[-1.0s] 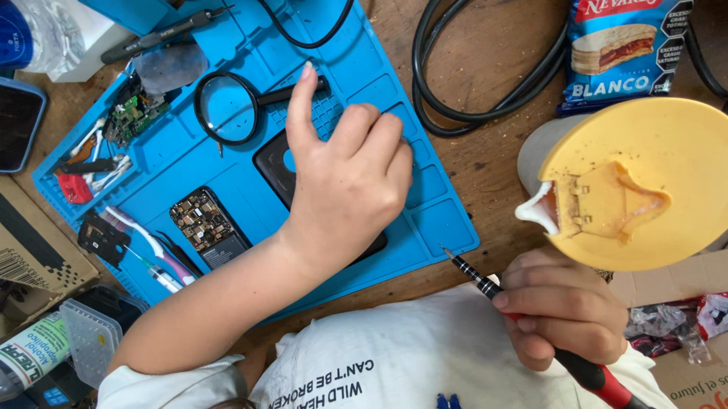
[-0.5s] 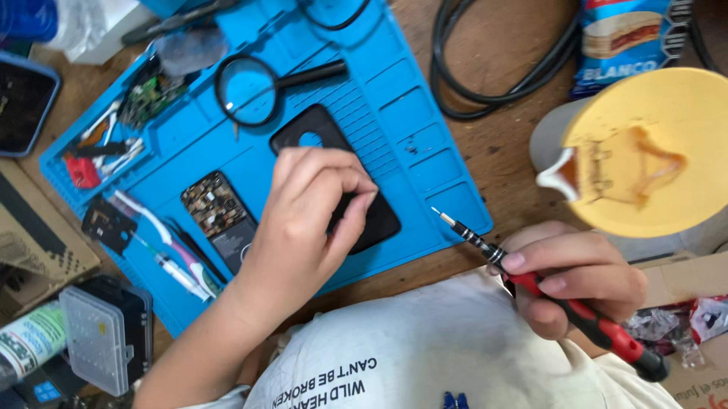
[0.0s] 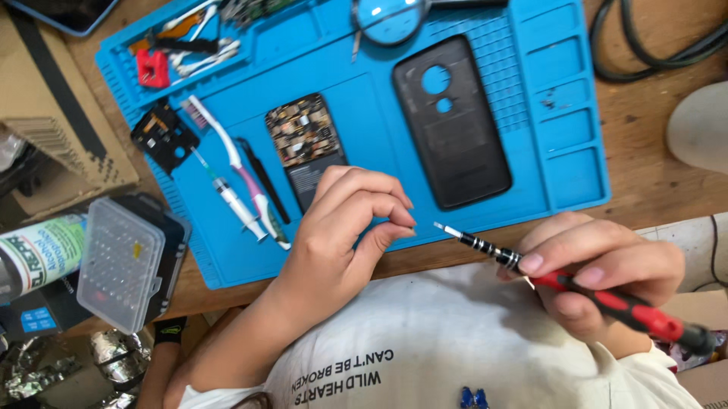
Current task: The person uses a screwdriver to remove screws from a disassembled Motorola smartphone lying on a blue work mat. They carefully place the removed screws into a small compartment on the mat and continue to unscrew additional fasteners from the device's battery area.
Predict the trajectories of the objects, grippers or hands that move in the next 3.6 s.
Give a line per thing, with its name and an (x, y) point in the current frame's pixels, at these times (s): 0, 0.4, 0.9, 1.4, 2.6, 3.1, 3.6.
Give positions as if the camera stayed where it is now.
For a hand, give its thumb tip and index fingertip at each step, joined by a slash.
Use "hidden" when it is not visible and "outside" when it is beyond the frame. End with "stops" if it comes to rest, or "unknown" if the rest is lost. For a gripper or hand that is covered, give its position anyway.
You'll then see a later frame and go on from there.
red and black precision screwdriver: (572, 286) (468, 320) (410, 325) (412, 314) (410, 312) (418, 309) (412, 309)
tiny screw: hidden (320, 269) (294, 276) (291, 271) (294, 267) stops
left hand: (408, 221)/(408, 222) (318, 268)/(314, 267) (291, 273)/(293, 270) (289, 268)/(289, 268) (293, 264)/(287, 263) stops
right hand: (570, 302)/(595, 278) (520, 372)/(471, 296) (429, 357)/(426, 319) outside/(442, 306) (457, 405)/(418, 288) (466, 407)/(425, 292) (455, 405)/(416, 288)

